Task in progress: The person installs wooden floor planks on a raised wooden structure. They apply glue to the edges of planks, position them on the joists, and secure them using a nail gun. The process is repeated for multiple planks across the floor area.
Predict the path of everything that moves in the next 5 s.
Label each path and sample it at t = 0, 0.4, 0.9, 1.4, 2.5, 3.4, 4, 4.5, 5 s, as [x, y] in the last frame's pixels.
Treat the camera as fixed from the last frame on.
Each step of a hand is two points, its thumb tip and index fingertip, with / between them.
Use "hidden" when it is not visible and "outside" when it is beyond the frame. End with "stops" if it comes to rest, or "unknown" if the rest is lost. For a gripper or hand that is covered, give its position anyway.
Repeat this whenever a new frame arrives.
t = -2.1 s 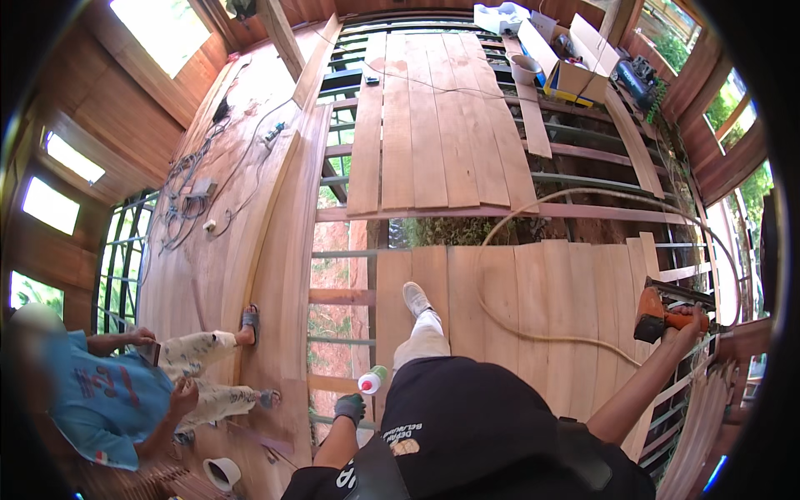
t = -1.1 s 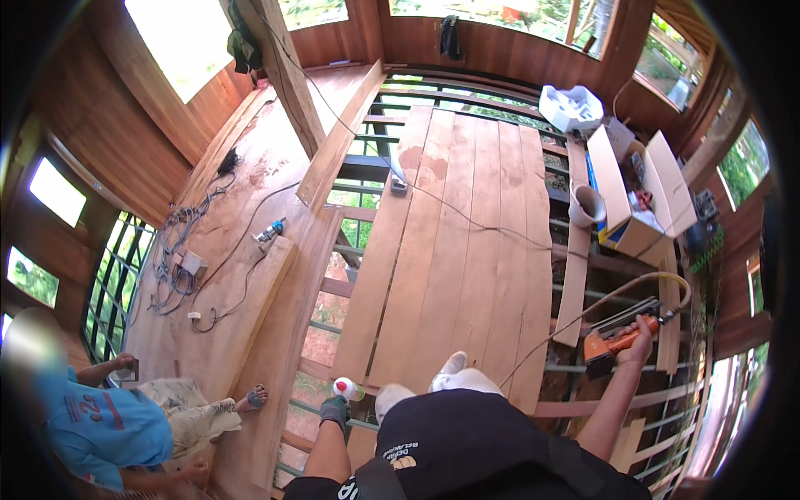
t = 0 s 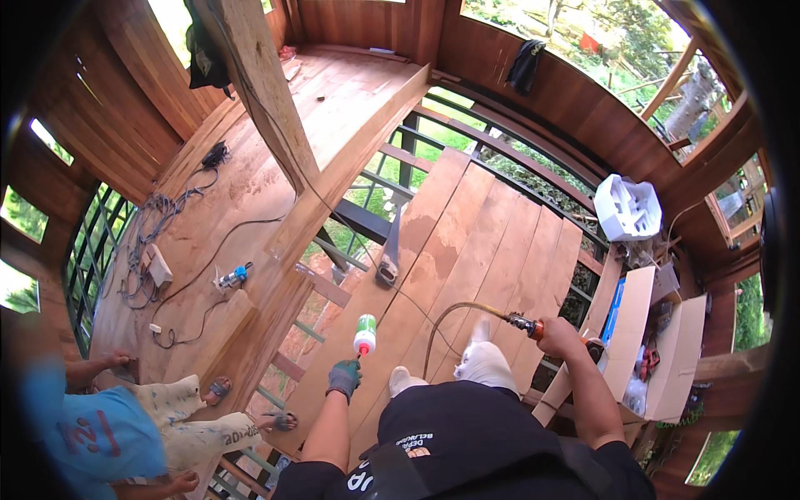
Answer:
orange pneumatic nail gun: [562, 337] [553, 253] [543, 217] [499, 185] [449, 221] [426, 272] [430, 244] stops
green and white glue bottle: [365, 335] [376, 379] [436, 340] [535, 356] [460, 217] [431, 207] [417, 201] [407, 148] [404, 121]
left hand: [356, 362]/[359, 366] [377, 388]/[384, 393] [453, 361]/[458, 363] [539, 358]/[541, 359] [477, 217]/[479, 217] [437, 208]/[434, 209] [436, 204]/[432, 204] [413, 190]/[405, 187] [427, 206]/[410, 212]
right hand: [542, 339]/[542, 332] [541, 262]/[534, 259] [534, 228]/[530, 224] [503, 198]/[497, 199] [464, 226]/[459, 229] [446, 265]/[438, 268] [408, 216]/[420, 230] [411, 147]/[401, 149] [403, 126]/[402, 120]

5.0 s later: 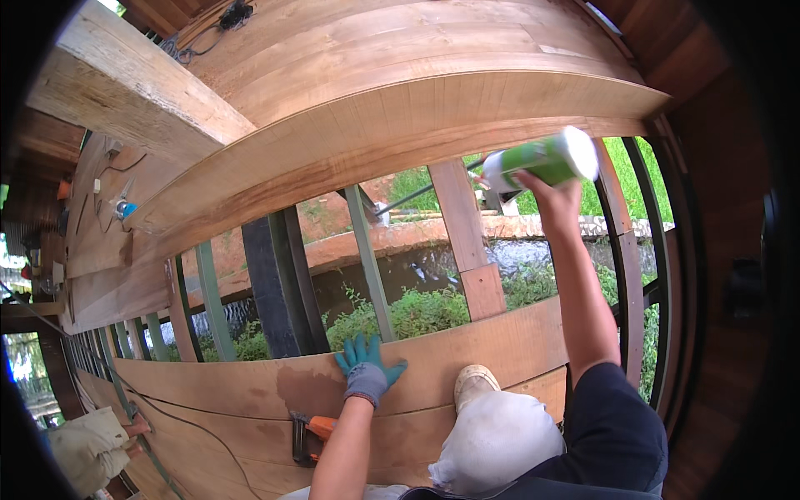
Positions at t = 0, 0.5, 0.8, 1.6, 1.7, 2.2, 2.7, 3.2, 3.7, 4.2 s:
green and white glue bottle: [538, 162] [487, 139] [487, 138] [501, 141] [493, 136] [477, 134] [477, 137] [483, 147] [495, 174] [504, 196]
right hand: [522, 175]/[535, 155] [470, 158]/[488, 136] [467, 154]/[488, 133] [479, 147]/[492, 131] [476, 149]/[490, 133] [460, 146]/[477, 130] [460, 148]/[476, 132] [469, 160]/[483, 146] [477, 185]/[490, 171] [488, 209]/[498, 192]

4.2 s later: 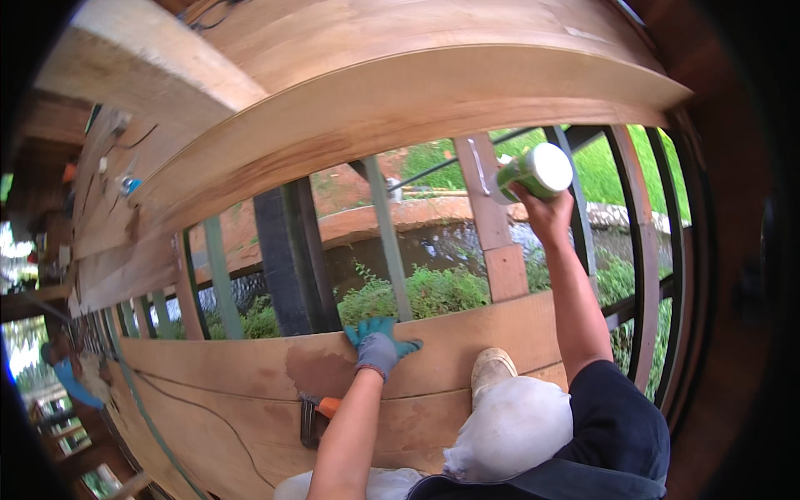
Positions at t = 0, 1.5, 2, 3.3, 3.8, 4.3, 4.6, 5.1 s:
green and white glue bottle: [532, 174] [167, 228] [175, 221] [180, 227] [179, 241] [182, 256] [188, 258] [178, 232]
left hand: [421, 346]/[395, 321] [226, 373]/[221, 391] [226, 378]/[222, 395] [227, 380]/[223, 396] unknown
right hand: [516, 187]/[526, 170] [167, 236]/[164, 220] [171, 227]/[175, 215] [177, 232]/[181, 220] [176, 248]/[179, 235] [179, 264]/[183, 249] [184, 265]/[187, 247] [176, 239]/[178, 225]

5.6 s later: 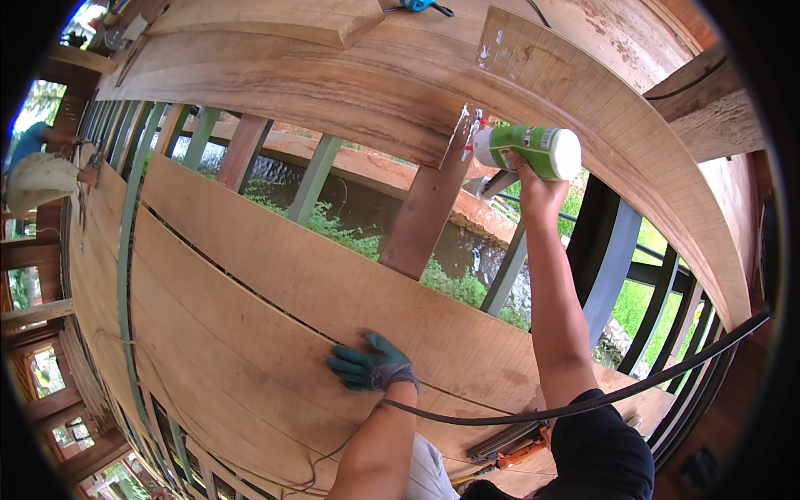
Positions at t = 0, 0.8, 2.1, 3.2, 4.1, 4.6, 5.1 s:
green and white glue bottle: [525, 150] [631, 253] [684, 436] [729, 341] [722, 362] [709, 389] [684, 463]
left hand: [368, 335]/[336, 350] [340, 340]/[311, 330] [626, 402]/[636, 371] [610, 416]/[627, 380] unknown
right hand: [512, 154]/[527, 141] [637, 257]/[629, 250] [686, 439]/[684, 437] [728, 338]/[728, 343] [721, 361]/[721, 363] [708, 388]/[708, 391] [686, 467]/[685, 464]

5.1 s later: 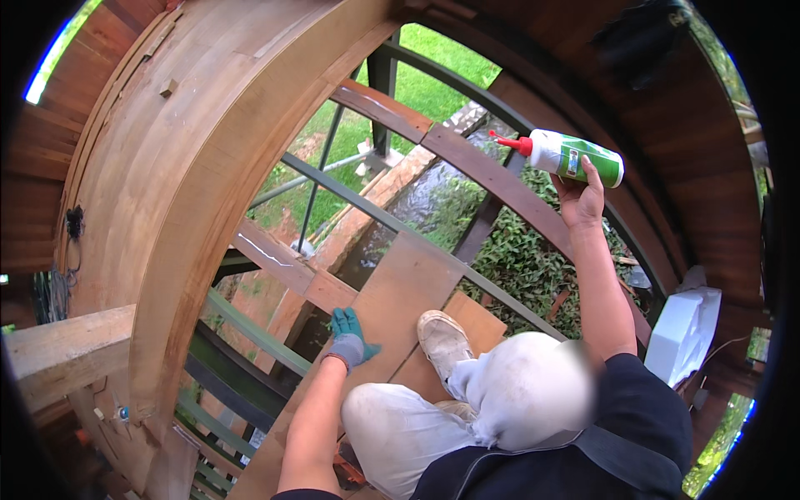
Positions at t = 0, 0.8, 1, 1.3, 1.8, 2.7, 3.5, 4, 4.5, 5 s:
green and white glue bottle: [574, 159] [661, 113] [586, 59] [494, 7] outside outside outside [482, 5] [507, 58] [458, 116]
left hand: [378, 347]/[346, 310] [371, 332]/[342, 306] [367, 348]/[337, 321] [380, 351]/[335, 336] [399, 302]/[367, 331] [404, 298]/[366, 325] [399, 299]/[363, 327] [400, 294]/[363, 325] [408, 296]/[374, 313] [447, 241]/[404, 220]
right hand: [585, 157]/[580, 151] [656, 111]/[656, 106] [582, 65]/[589, 62] [486, 15]/[496, 11] [435, 0]/outside outside [465, 9]/[471, 4] [474, 15]/[481, 10] [510, 62]/[503, 65] [459, 96]/[440, 106]

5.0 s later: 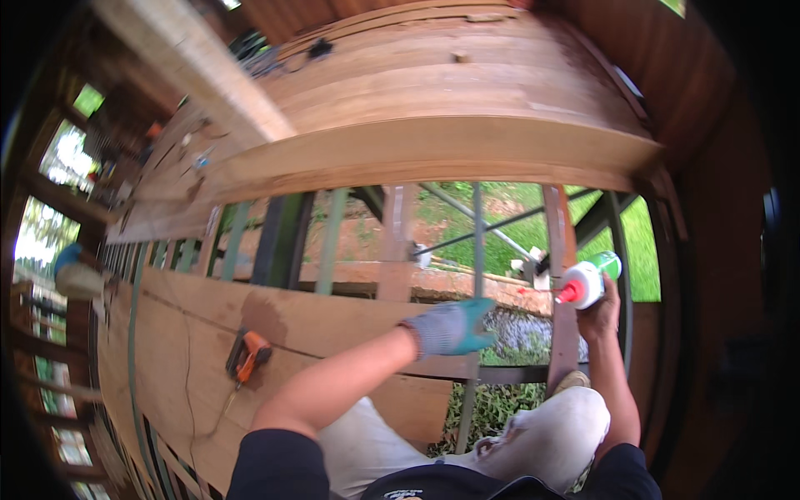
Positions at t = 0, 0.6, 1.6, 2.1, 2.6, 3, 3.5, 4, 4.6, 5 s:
green and white glue bottle: [589, 279] [269, 297] [193, 380] [193, 381] [215, 395] [200, 387] stops
long wooden floor plank: [419, 137] [419, 137] [419, 137] [419, 137] [419, 137] [419, 137] [419, 137] [336, 177] [327, 199] [290, 241]
left hand: [488, 338]/[485, 297] [365, 303]/[330, 245] [210, 367]/[204, 372] [210, 373]/[207, 379] [228, 392]/[223, 395] [244, 372]/[246, 372] [295, 334]/[291, 329] [301, 315]/[299, 313] [298, 209]/[315, 214] [288, 251]/[297, 249]
right hand: [607, 272]/[591, 266] [396, 270]/[374, 272] [450, 156]/[458, 160] [352, 210]/[364, 193] [301, 256]/[326, 225] [348, 234]/[363, 231] [407, 139]/[416, 159] [454, 140]/[449, 153] [456, 192]/[451, 191] [434, 256]/[434, 252]

